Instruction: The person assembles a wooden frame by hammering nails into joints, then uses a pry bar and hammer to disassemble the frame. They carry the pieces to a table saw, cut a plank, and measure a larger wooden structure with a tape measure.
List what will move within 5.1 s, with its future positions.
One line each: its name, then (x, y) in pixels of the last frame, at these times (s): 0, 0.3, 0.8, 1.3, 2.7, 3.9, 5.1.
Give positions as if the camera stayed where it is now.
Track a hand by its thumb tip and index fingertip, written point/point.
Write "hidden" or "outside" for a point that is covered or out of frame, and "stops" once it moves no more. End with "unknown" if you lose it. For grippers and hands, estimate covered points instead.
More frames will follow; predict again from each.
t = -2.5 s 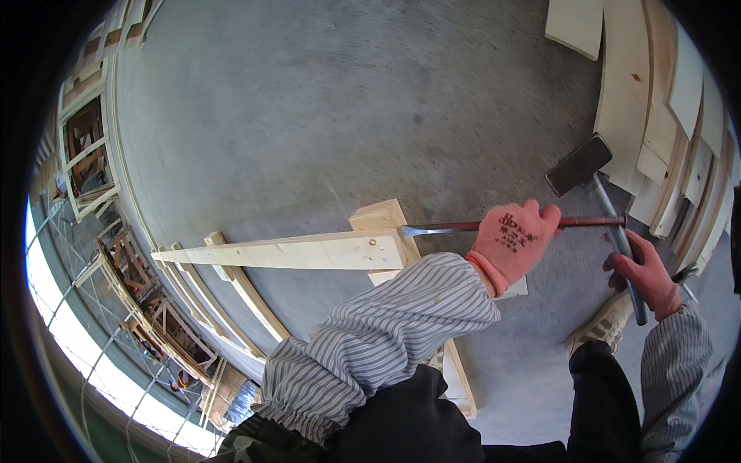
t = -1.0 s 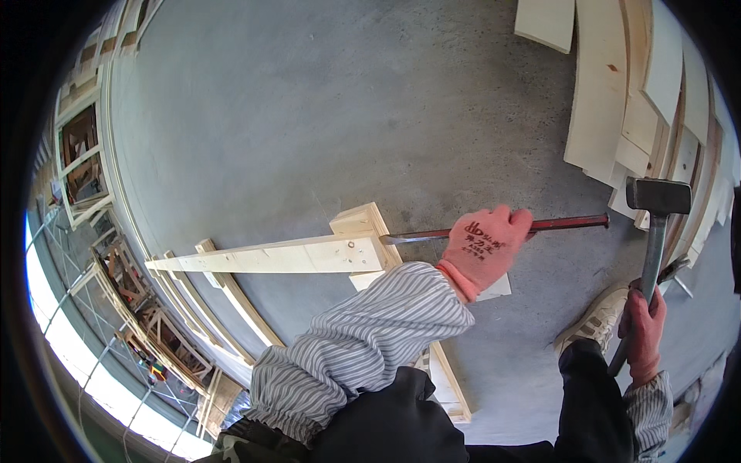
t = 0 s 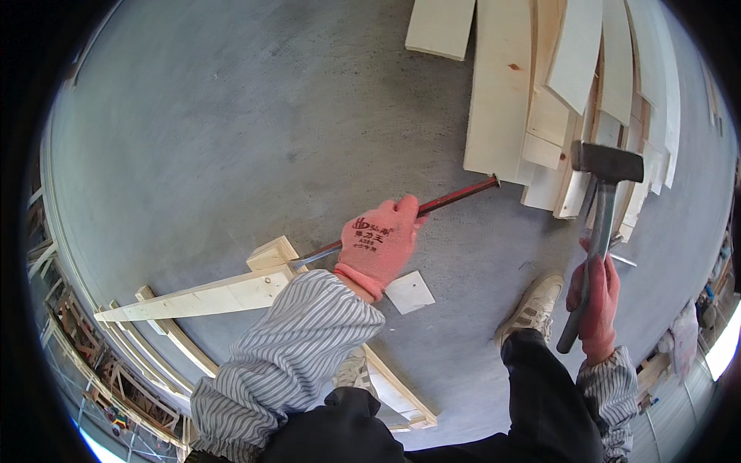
red pry bar: (396, 220) (394, 220) (392, 220) (387, 219) (344, 249) (346, 278) (371, 292)
sledgehammer with metal handle: (602, 220) (551, 232) (540, 229) (536, 227) (534, 182) stops
left hand: (418, 220)/(404, 216) (413, 222)/(399, 219) (406, 223)/(394, 218) (403, 223)/(391, 219) (262, 259)/(256, 245) (256, 259)/(259, 273) (251, 265)/(252, 273)
right hand: (594, 257)/(580, 249) (565, 278)/(549, 271) (563, 265)/(550, 269) (555, 278)/(554, 269) (430, 231)/(454, 220) (427, 273)/(456, 277) (435, 291)/(459, 296)

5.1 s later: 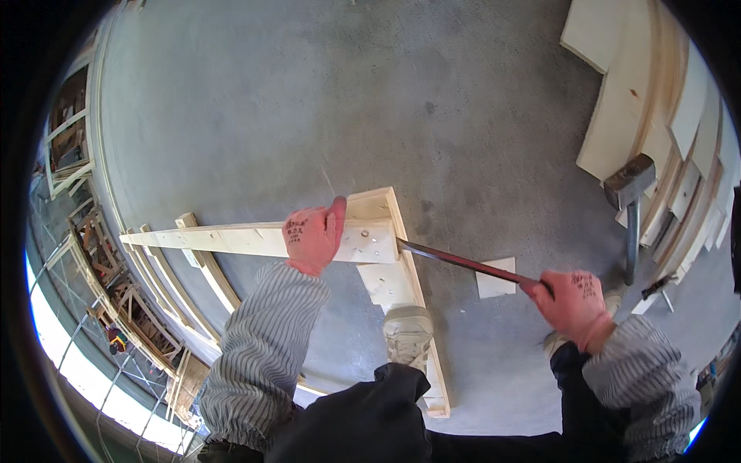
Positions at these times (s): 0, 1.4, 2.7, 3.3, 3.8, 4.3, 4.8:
red pry bar: (480, 267) (464, 251) (478, 149) (491, 162) (496, 171) stops
plywood beam with attached blocks: (399, 294) (399, 294) (399, 294) (399, 294) (407, 292) (420, 310) (447, 272)
left hand: (334, 211)/(330, 221) (339, 208)/(335, 220) (327, 222)/(327, 231) (391, 286)/(344, 280) (410, 273)/(358, 273) (430, 280)/(379, 282) (474, 312)/(421, 303)
right hand: (530, 281)/(546, 292) (512, 268)/(524, 277) (537, 175)/(544, 167) (549, 185)/(550, 172) (613, 362)/(613, 342) (597, 373)/(589, 367) (597, 370)/(593, 361)

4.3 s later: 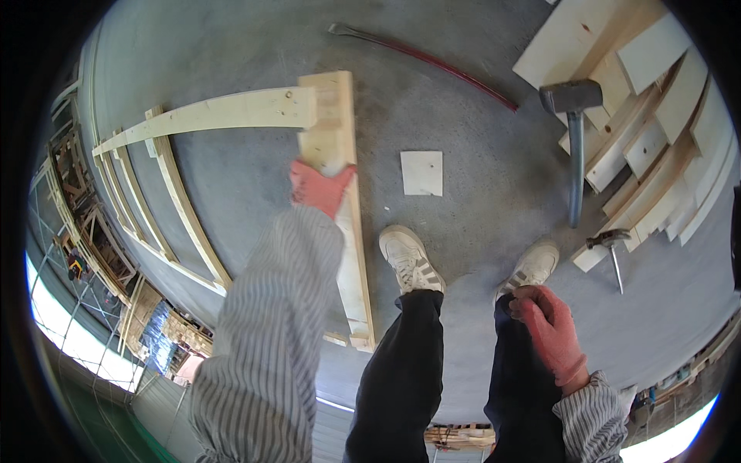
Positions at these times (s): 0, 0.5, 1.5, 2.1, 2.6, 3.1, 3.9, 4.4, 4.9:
plywood beam with attached blocks: (343, 203) (372, 162) (431, 461) outside outside hidden hidden hidden hidden
left hand: (356, 170)/(308, 167) (392, 205)/(339, 185) outside/(414, 456) outside/(445, 447) outside unknown
right hand: (524, 305)/(516, 297) (524, 302)/(522, 292) outside outside outside outside/(642, 462) unknown

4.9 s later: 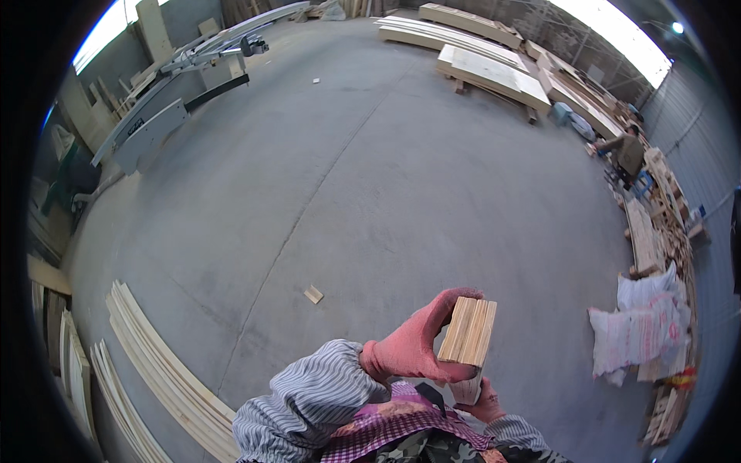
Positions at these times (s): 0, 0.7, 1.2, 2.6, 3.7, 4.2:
plywood beam with attached blocks: (467, 359) (463, 162) (455, 91) (346, 18) (322, 23) (301, 18)
left hand: (467, 387)/(477, 302) (452, 93)/(448, 84) (398, 67)/(388, 70) (326, 2)/(320, 3) (298, 7)/(301, 8) (279, 9)/(282, 10)
right hand: (453, 412)/(474, 382) (460, 245)/(471, 224) (451, 121)/(464, 114) (383, 23)/(380, 30) (360, 27)/(354, 32) (326, 20)/(322, 25)

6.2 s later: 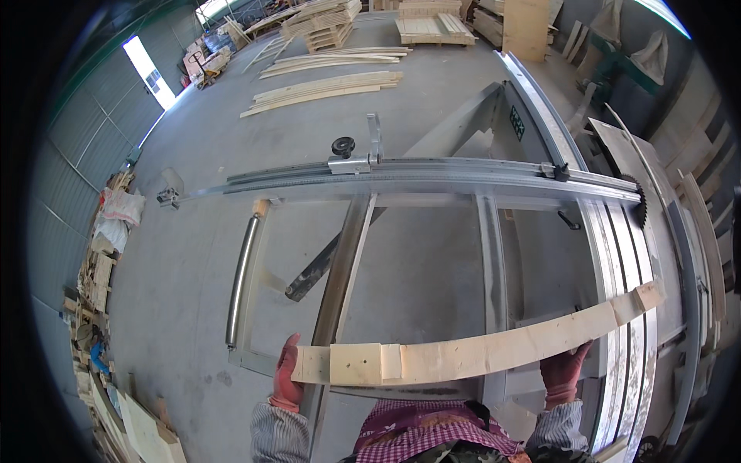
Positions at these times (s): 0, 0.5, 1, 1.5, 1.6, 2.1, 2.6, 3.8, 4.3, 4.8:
plywood beam with attached blocks: (486, 353) (476, 325) (477, 332) (478, 342) (477, 342) (480, 340) (482, 339) (505, 288) (501, 294) (489, 313)
metal flip stop with black knob: (370, 148) (370, 148) (370, 148) (374, 145) (373, 145) (376, 136) (368, 181) (360, 192) stops
saw's metal sliding table with fence: (486, 272) (486, 272) (486, 272) (486, 272) (486, 272) (486, 272) (486, 272) (469, 273) (449, 269) (467, 280)
left hand: (286, 347)/(297, 336) (310, 295)/(307, 279) (329, 168)/(318, 157) (365, 142)/(355, 144) (366, 143)/(355, 143) (385, 117)/(368, 115) (372, 221)/(365, 213) (402, 371)/(388, 377) (384, 365)/(376, 372) (391, 373)/(380, 380)
right hand: (593, 340)/(565, 322) (542, 310)/(529, 315) (493, 283)/(497, 278) (495, 288)/(496, 282) (495, 288)/(496, 282) (494, 287)/(495, 282) (494, 287)/(495, 282) (467, 325)/(476, 280) (465, 328)/(467, 290) (476, 336)/(475, 294)

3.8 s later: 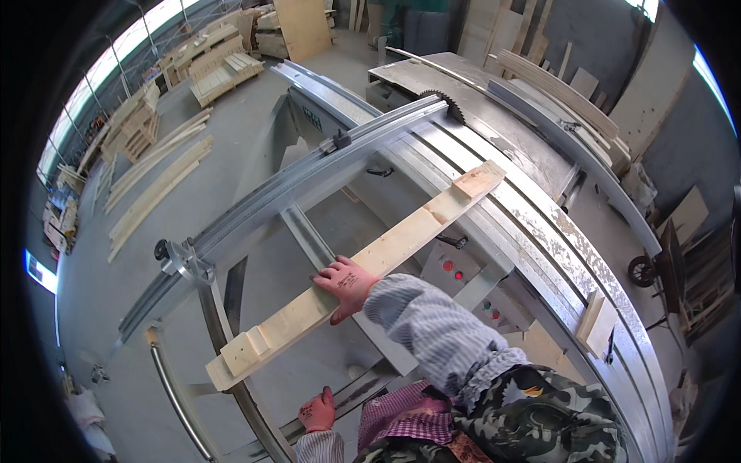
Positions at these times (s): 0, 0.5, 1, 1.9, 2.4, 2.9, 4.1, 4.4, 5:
plywood beam with attached blocks: (373, 262) (376, 268) (374, 291) (359, 216) (338, 208) (336, 210) (325, 211) stops
saw's metal sliding table with fence: (330, 272) (313, 279) (334, 279) (377, 302) (374, 291) (373, 297) (365, 321) (354, 329) (348, 336)
left hand: (327, 389)/(326, 401) (313, 392)/(316, 403) (323, 396)/(322, 407) (335, 401)/(337, 410) (337, 405)/(339, 414) (339, 409)/(340, 414) (327, 421)/(330, 421) (327, 426)/(331, 424) (325, 427)/(330, 427)
right hand: (335, 318)/(315, 277) (337, 322)/(314, 290) (349, 323)/(321, 290) (371, 230)/(346, 197) (340, 211)/(313, 190) (338, 212)/(310, 187) (419, 284)/(426, 278) (428, 281)/(434, 268) (426, 269)/(432, 257)

